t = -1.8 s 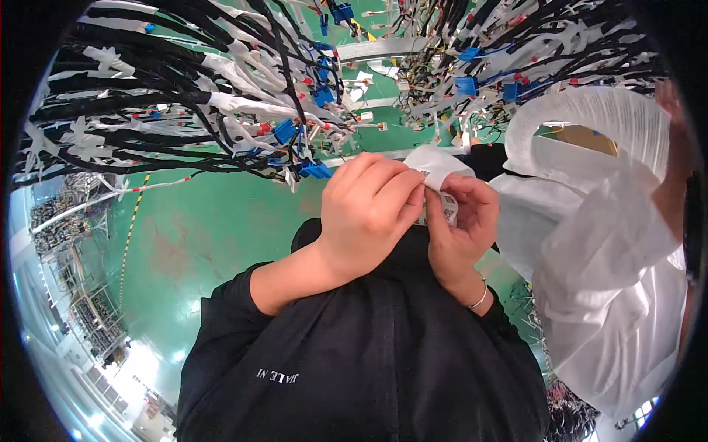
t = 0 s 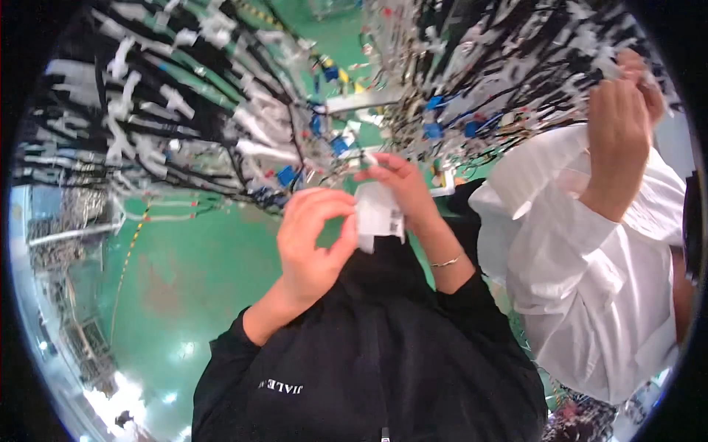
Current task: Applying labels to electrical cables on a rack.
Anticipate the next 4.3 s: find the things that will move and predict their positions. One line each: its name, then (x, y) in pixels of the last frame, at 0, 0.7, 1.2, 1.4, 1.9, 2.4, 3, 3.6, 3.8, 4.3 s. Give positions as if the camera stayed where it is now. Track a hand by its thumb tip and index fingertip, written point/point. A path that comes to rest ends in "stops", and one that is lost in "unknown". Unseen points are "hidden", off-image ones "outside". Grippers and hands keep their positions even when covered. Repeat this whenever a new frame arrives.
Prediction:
white sheet of QR labels: (378, 212) (387, 232) (408, 252) (408, 240) (363, 285) (391, 312) (386, 298) (377, 291) (373, 296) (369, 296)
black cable with white connector: (370, 160) (364, 177) (414, 189) (406, 172) (365, 230) (377, 265) (373, 254) (369, 246) (366, 249) (367, 241)
small QR code sticker: hidden (352, 218) (319, 241) (305, 251) (269, 277) (375, 277) (372, 261) (364, 251) (359, 256) (361, 250)
left hand: (354, 219)/(351, 210) (336, 230)/(342, 226) (92, 349)/(92, 351) (101, 392)/(101, 394) (250, 293)/(246, 296) (342, 283)/(358, 285) (339, 269)/(354, 270) (333, 264)/(346, 256) (329, 266)/(341, 255) (336, 266)/(341, 251)
right hand: (371, 167)/(365, 159) (374, 175)/(349, 175) (412, 205)/(397, 187) (410, 193)/(392, 176) (369, 242)/(340, 218) (390, 268)/(349, 250) (387, 252)/(344, 241) (379, 245)/(340, 232) stops

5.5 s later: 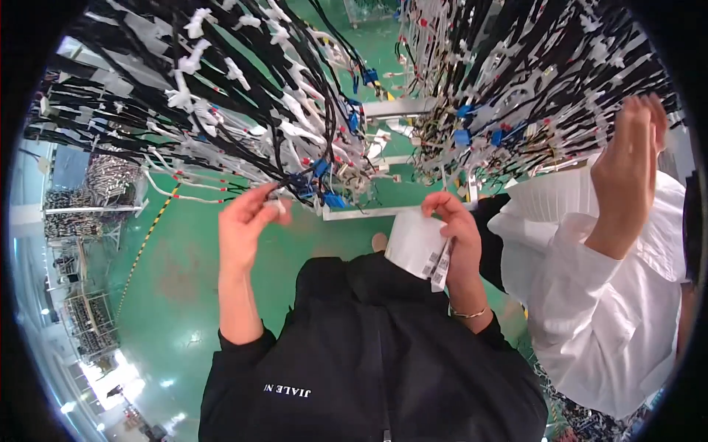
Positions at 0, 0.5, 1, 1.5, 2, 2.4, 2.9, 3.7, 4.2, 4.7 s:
white sheet of QR labels: (418, 245) (421, 233) (449, 216) (464, 217) (464, 218) (473, 218) (471, 219) (460, 205) (418, 188) (380, 174)
black cable with white connector: (277, 202) (356, 219) hidden hidden hidden hidden hidden hidden hidden hidden
small QR code sticker: hidden (406, 243) (426, 211) (436, 207) (439, 205) (449, 205) (446, 201) (439, 194) hidden hidden
small QR code sticker: hidden (421, 234) (438, 217) (447, 214) (448, 211) (456, 210) (453, 213) hidden hidden hidden
left hand: (274, 210)/(272, 190) (400, 259)/(390, 243) (426, 229)/(432, 215) (436, 228)/(440, 216) (436, 226)/(440, 214) (442, 223)/(448, 213) (442, 221)/(447, 210) (428, 214)/(429, 204) (397, 201)/(396, 196) (399, 209)/(399, 203)
right hand: (444, 230)/(426, 203) (438, 223)/(459, 197) (446, 230)/(456, 216) (449, 233)/(464, 229) (452, 232)/(467, 228) (459, 234)/(478, 230) (457, 233)/(473, 232) (469, 223)/(470, 214) (353, 157)/(355, 127) (369, 138)/(361, 143)

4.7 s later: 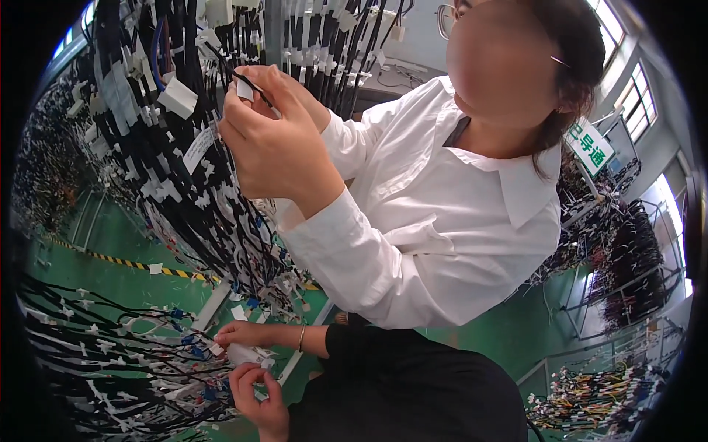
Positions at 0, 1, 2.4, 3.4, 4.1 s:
white sheet of QR labels: (248, 357) (289, 371) (305, 399) (309, 392) (306, 398)
black cable with white connector: (217, 348) (254, 356) (274, 382) (275, 372) (266, 379)
small QR code sticker: hidden (268, 386) (278, 382) (279, 372) hidden
small QR code sticker: hidden (303, 378) (315, 402) (320, 395) hidden
left hand: (266, 377)/(261, 375) (270, 393)/(262, 391) (273, 400)/(270, 391) (277, 394)/(269, 382) (271, 385)/(265, 380)
right hand: (219, 344)/(219, 350) (263, 363)/(242, 347) (291, 390)/(263, 369) (289, 382)/(267, 362) (270, 380)/(262, 365)

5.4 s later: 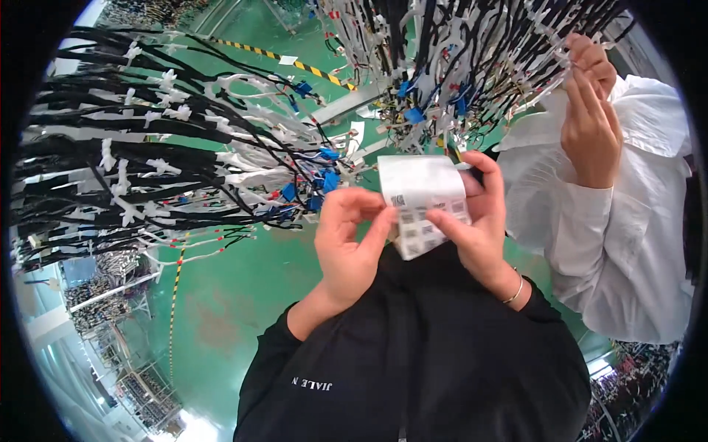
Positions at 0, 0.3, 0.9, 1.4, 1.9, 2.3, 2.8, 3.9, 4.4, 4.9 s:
white sheet of QR labels: (423, 201) (440, 191) (452, 180) (444, 177) (461, 162) (431, 167) (427, 198) (425, 250) (402, 271) (399, 278)
black cable with white connector: hidden hidden hidden hidden hidden hidden hidden (387, 204) (359, 214) (353, 215)
small QR code sticker: (398, 200) (416, 183) (422, 179) (417, 179) (424, 184) hidden hidden (367, 219) (348, 218) (352, 219)
left hand: (390, 215)/(368, 194) (408, 201)/(409, 187) (412, 198)/(415, 188) (411, 196)/(409, 183) (416, 201)/(415, 184) (395, 201)/(394, 196) (389, 222)/(386, 214) (352, 232)/(350, 230) (339, 236)/(333, 227) (337, 239)/(328, 231)
right hand: (427, 211)/(457, 157) (428, 206)/(454, 155) (429, 196)/(462, 161) (430, 194)/(457, 158) (436, 205)/(462, 163) (423, 209)/(426, 169) (390, 156)/(384, 139) (395, 203)/(367, 193) (372, 232)/(346, 208) (368, 236)/(342, 210)

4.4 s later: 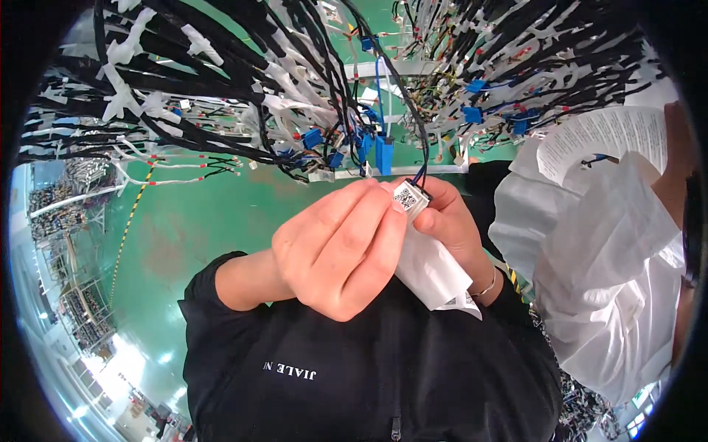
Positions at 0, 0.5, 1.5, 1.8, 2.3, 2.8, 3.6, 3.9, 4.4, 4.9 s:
white sheet of QR labels: (434, 270) (431, 277) (427, 276) (434, 263) (418, 264) (384, 98) (453, 225) (417, 228) (392, 254) (367, 228)
black cable with white connector: (413, 197) (407, 196) (406, 193) (414, 178) (380, 199) (252, 191) hidden hidden hidden hidden
black cable with white connector: hidden hidden hidden hidden hidden (361, 37) (405, 192) (363, 201) (413, 175) (453, 201)
small QR code sticker: (406, 199) (405, 199) (405, 196) (416, 182) hidden hidden hidden hidden hidden hidden
left hand: (384, 213)/(389, 204) (383, 216)/(383, 206) (379, 227)/(386, 206) (383, 220)/(398, 189) (370, 202)/(366, 182) (256, 194)/(247, 183) (379, 225)/(351, 184) (376, 206)/(359, 188) (384, 223)/(367, 172) (352, 211)/(355, 167)
right hand: (417, 219)/(390, 182) (412, 222)/(387, 183) (408, 220)/(390, 181) (415, 207)/(390, 178) (397, 211)/(381, 196) (365, 42)/(374, 25) (439, 119)/(418, 137) (433, 162)/(413, 151) (416, 184)/(387, 182) (465, 198)/(431, 218)

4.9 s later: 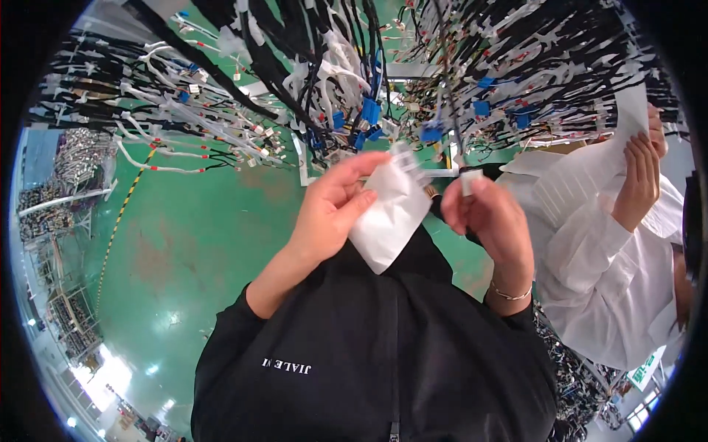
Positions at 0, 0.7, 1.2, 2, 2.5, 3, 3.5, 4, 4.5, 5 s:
white sheet of QR labels: (389, 210) (464, 163) (476, 165) (498, 152) (458, 150) (457, 152) (451, 149) (452, 145) (470, 159) (461, 175)
black cable with white connector: (471, 182) (488, 178) (500, 183) (500, 189) (483, 192) (485, 196) (480, 190) (479, 187) (474, 197) (381, 251)
small QR code sticker: hidden (430, 165) (439, 162) (455, 156) (497, 194) (491, 198) (484, 192) (479, 189) hidden hidden
left hand: (375, 193)/(377, 151) (429, 165)/(447, 134) (450, 150)/(457, 124) (438, 166)/(449, 155) (467, 203)/(485, 195) (462, 212)/(482, 206) (449, 213)/(474, 200) (453, 208)/(470, 194) (468, 195)/(456, 169) (382, 235)/(382, 224)
right hand: (482, 178)/(450, 199) (489, 176)/(452, 179) (501, 185)/(469, 176) (500, 190)/(470, 172) (485, 206)/(457, 189) (488, 213)/(453, 196) (480, 206)/(448, 189) (481, 204)/(448, 186) (460, 197)/(455, 188) (467, 191)/(478, 161)

